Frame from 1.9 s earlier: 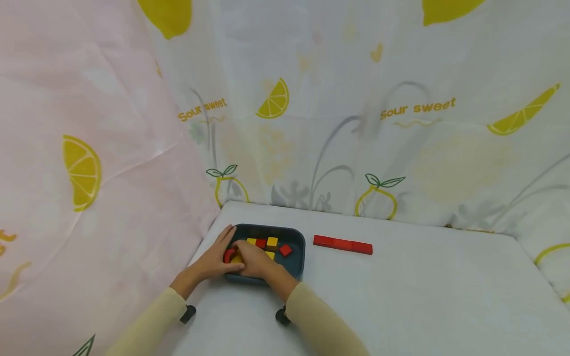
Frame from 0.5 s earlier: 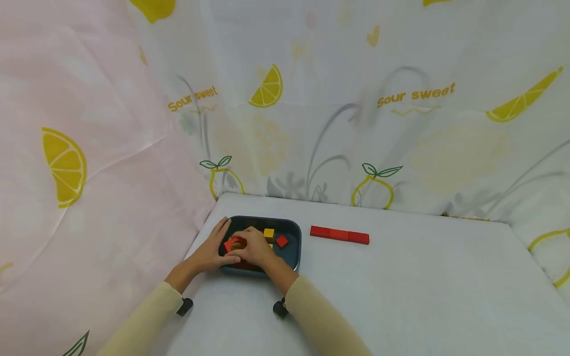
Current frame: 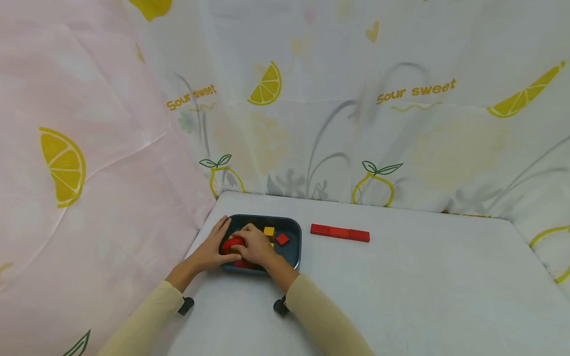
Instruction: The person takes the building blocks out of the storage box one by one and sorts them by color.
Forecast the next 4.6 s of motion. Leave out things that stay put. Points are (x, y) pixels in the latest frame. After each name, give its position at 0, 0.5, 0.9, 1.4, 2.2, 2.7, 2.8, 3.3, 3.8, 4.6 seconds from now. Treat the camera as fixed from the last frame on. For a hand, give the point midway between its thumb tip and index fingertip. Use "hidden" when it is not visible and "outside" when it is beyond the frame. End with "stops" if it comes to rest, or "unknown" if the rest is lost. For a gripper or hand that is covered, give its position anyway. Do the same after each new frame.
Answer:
thick red rectangular block: (233, 243) (235, 237) (245, 235) (282, 226) (334, 230) (377, 236) stops
right hand: (227, 241) (230, 240) (239, 240) (274, 232) (330, 234) (373, 238) (378, 240) (381, 241) (377, 239) (376, 238)

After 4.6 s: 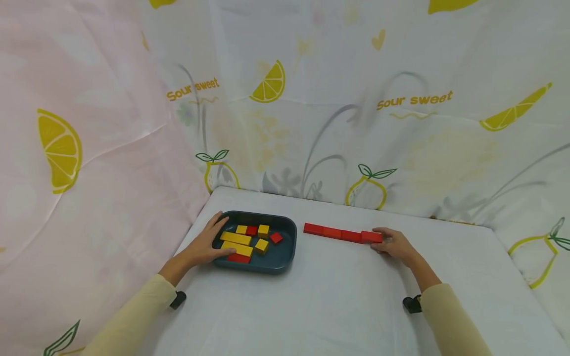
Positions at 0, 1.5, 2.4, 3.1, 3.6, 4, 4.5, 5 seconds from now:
right hand: (367, 239) (336, 235) (243, 246) (238, 262) (234, 262) (236, 259) (235, 250) (235, 253)

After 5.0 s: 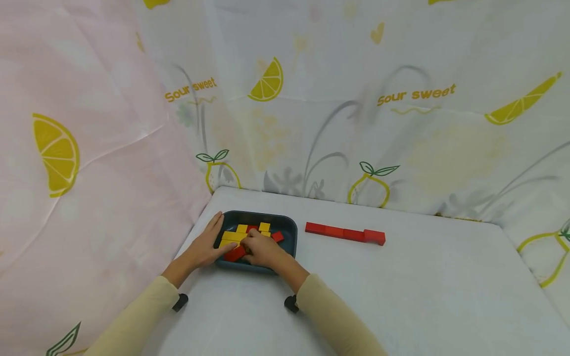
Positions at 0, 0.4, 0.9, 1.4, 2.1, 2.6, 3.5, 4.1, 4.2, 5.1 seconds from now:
flat red rectangular block: (235, 253) (236, 252) (241, 251) (241, 248) (241, 243) (250, 243) (292, 241) (325, 243) (330, 243) (384, 258)
right hand: (236, 254) (236, 251) (238, 251) (235, 249) (235, 244) (243, 244) (285, 243) (318, 245) (322, 246) (378, 262)

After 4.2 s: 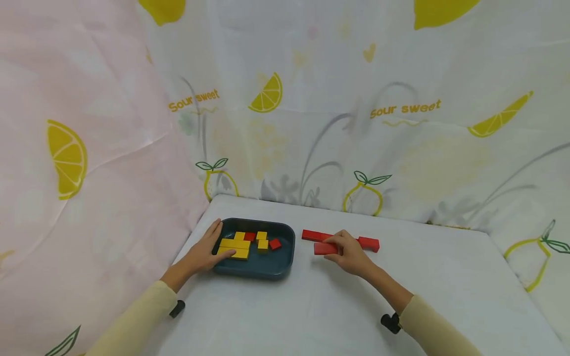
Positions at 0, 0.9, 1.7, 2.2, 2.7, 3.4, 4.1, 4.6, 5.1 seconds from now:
flat red rectangular block: (326, 248) (377, 262) (390, 251) (388, 246) stops
right hand: (319, 251) (373, 267) (388, 257) (384, 250) (383, 250) (383, 249) stops

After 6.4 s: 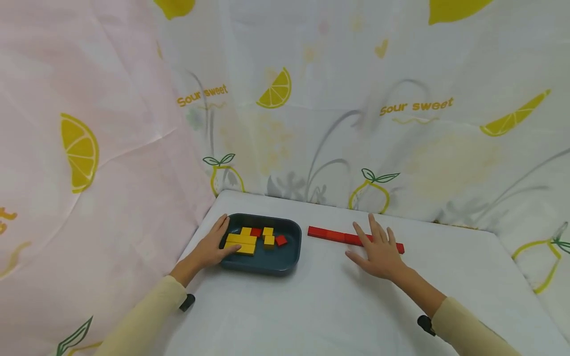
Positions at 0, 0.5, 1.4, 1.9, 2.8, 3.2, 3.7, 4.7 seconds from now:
right hand: (347, 241) (329, 234) (269, 234) (248, 236) (249, 235) (246, 238) (247, 238) (247, 228)

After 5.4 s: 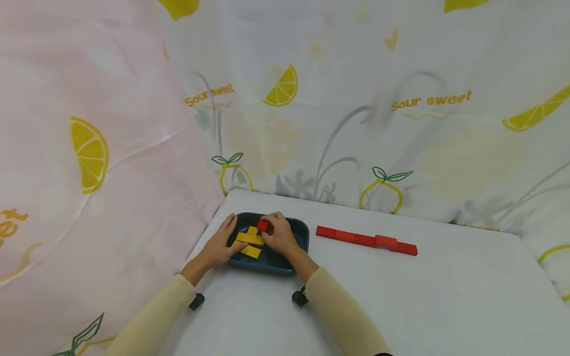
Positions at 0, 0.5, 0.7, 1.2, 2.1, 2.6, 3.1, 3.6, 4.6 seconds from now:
small red cube: (263, 225) (272, 226) (268, 238) (283, 255) (351, 258) (385, 257) (412, 265) (430, 261) (423, 249)
right hand: (257, 225) (262, 226) (258, 238) (271, 257) (340, 258) (376, 260) (404, 269) (422, 264) (417, 251)

